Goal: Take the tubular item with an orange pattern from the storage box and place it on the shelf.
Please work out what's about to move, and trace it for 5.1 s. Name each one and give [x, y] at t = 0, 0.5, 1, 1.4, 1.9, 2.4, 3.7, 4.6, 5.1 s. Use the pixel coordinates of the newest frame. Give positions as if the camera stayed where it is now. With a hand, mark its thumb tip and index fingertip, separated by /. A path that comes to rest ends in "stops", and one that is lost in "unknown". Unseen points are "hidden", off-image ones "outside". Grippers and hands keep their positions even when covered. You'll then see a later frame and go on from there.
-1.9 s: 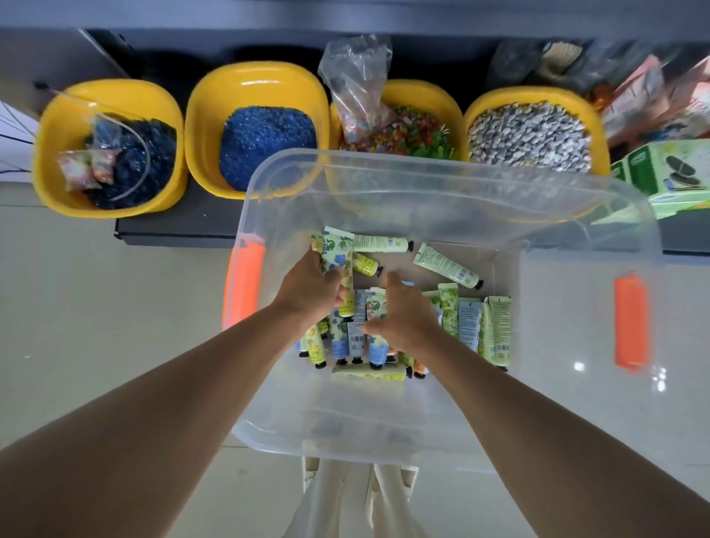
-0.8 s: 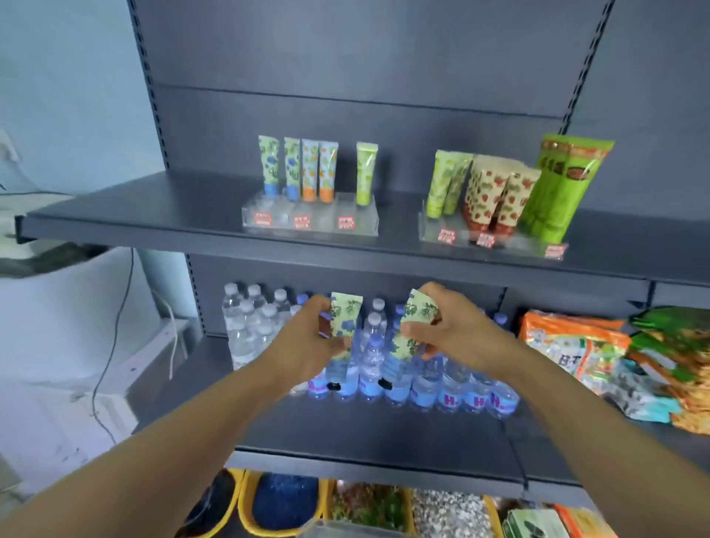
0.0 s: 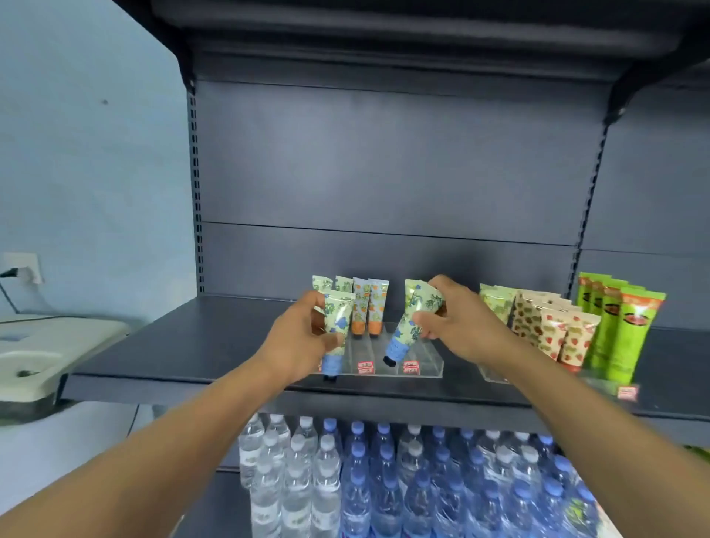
blue floral tube: [336, 333] [320, 294] [316, 306] [320, 308] [320, 308] [321, 315] stops
blue floral tube: [412, 322] [370, 291] [340, 308] [341, 310] [342, 310] stops
left hand: [339, 335]/[334, 313] [324, 295]/[320, 278] [320, 309]/[317, 293] [321, 321]/[317, 303] [321, 323]/[318, 307] [318, 328]/[310, 302] outside outside outside
right hand: [411, 313]/[416, 300] [375, 279]/[375, 271] [340, 295]/[343, 283] [343, 308]/[347, 286] [343, 313]/[349, 288] [349, 310]/[358, 279] outside outside outside

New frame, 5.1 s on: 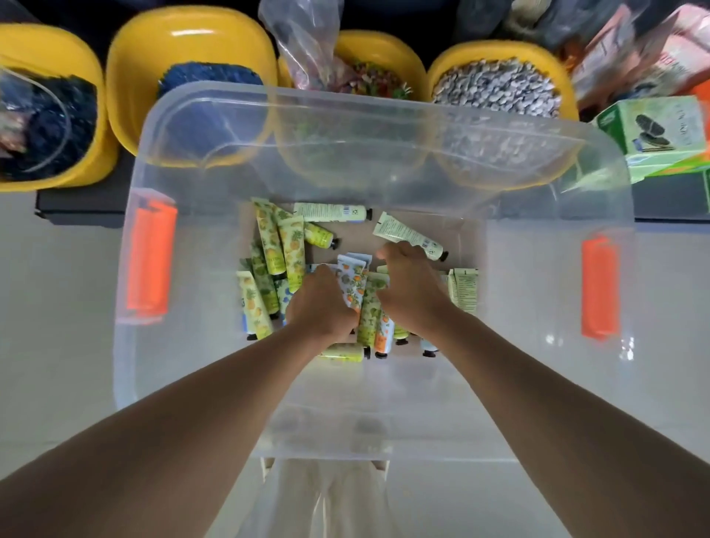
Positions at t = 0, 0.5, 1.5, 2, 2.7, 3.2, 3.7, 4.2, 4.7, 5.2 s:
orange-patterned tube: [348, 284] [313, 250] hidden hidden hidden hidden hidden hidden hidden hidden
orange-patterned tube: [362, 277] [344, 307] hidden hidden hidden hidden hidden hidden hidden hidden
left hand: [350, 309]/[336, 284] [319, 264]/[303, 255] unknown
right hand: [389, 288]/[381, 254] [342, 303]/[346, 271] unknown

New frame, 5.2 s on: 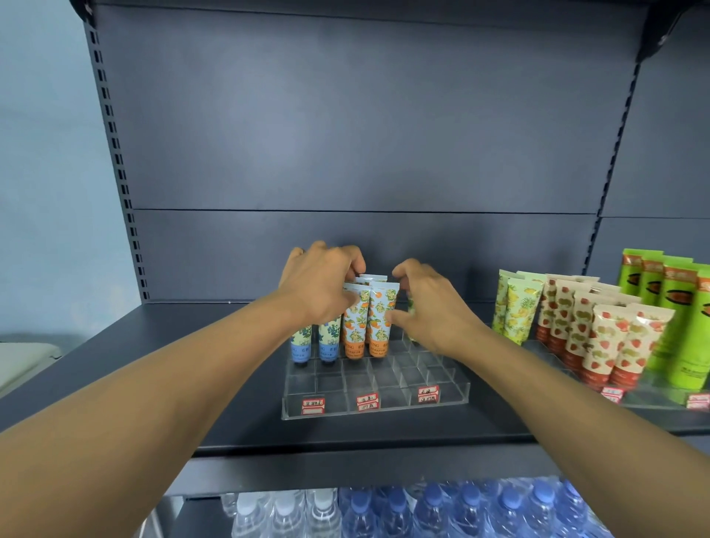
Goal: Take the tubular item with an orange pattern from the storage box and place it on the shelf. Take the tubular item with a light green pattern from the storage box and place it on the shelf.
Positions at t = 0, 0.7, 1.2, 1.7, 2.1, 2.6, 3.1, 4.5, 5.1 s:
orange-patterned tube: hidden hidden outside outside outside outside outside [429, 495] [357, 316]
orange-patterned tube: hidden hidden outside outside outside outside outside [606, 470] [446, 320]
left hand: [359, 289]/[364, 264] [520, 454]/[518, 431] outside outside outside outside outside [422, 474]/[428, 407] [338, 302]/[354, 283]
right hand: [385, 311]/[392, 271] [563, 458]/[550, 411] outside outside outside outside outside [547, 408]/[540, 375] [438, 296]/[438, 277]

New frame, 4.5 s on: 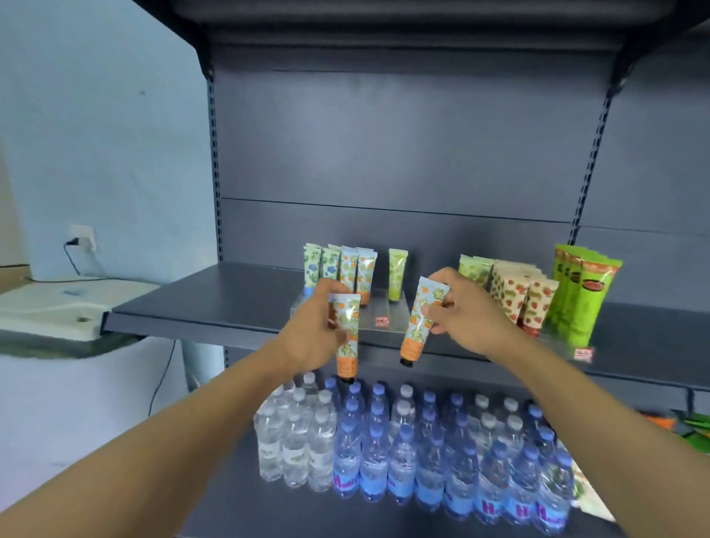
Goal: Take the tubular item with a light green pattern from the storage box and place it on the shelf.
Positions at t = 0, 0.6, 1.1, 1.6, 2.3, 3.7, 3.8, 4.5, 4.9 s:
orange-patterned tube: [346, 336] [340, 263] [343, 280] [342, 278] [341, 285] stops
orange-patterned tube: [422, 319] [385, 264] [375, 268] [361, 270] [359, 279] hidden hidden hidden hidden
left hand: [347, 330]/[352, 294] [332, 255]/[341, 243] [339, 271]/[350, 258] [336, 269]/[348, 244] [319, 275]/[329, 245] outside outside outside outside
right hand: [422, 307]/[421, 290] [392, 255]/[393, 244] [381, 260]/[384, 247] [368, 260]/[371, 249] [362, 284]/[372, 250] outside outside outside outside

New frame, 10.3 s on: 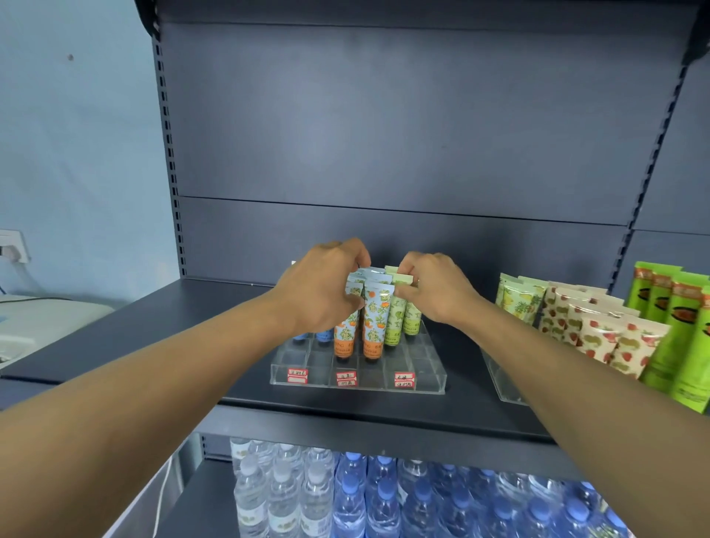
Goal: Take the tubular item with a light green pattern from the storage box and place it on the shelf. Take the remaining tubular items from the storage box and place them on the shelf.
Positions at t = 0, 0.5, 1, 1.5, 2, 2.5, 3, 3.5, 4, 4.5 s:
left hand: [359, 298]/[367, 264] [422, 370]/[415, 330] outside outside outside outside outside outside outside outside
right hand: [392, 285]/[400, 270] [473, 353]/[471, 310] outside outside outside outside outside outside outside outside

